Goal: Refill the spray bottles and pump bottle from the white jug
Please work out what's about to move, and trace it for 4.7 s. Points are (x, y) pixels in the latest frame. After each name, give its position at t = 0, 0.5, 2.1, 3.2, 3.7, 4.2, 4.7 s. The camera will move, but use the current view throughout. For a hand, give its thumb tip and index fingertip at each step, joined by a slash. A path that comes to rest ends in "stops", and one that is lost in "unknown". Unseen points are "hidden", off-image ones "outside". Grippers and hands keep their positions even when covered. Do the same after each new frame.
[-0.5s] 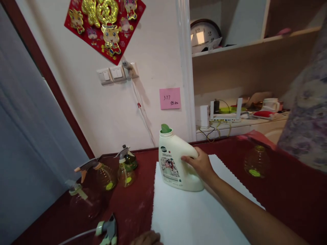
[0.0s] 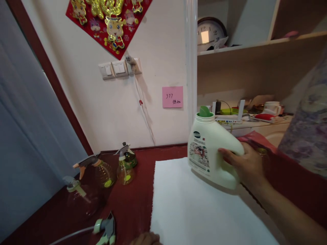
white detergent jug with green spout: (212, 151) (230, 165) hidden (229, 166) (229, 167) (229, 165) (228, 164)
right hand: (219, 147)/(228, 147) (239, 160)/(250, 164) unknown

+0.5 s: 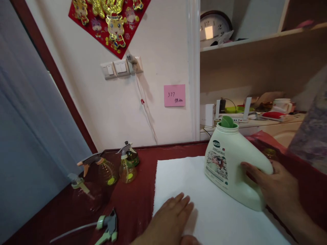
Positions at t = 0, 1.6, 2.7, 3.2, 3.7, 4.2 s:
left hand: (195, 244)/(192, 205) (173, 180)/(170, 171) (179, 181)/(180, 177) (183, 187)/(187, 183) (172, 183)/(171, 170) (165, 178)/(163, 167)

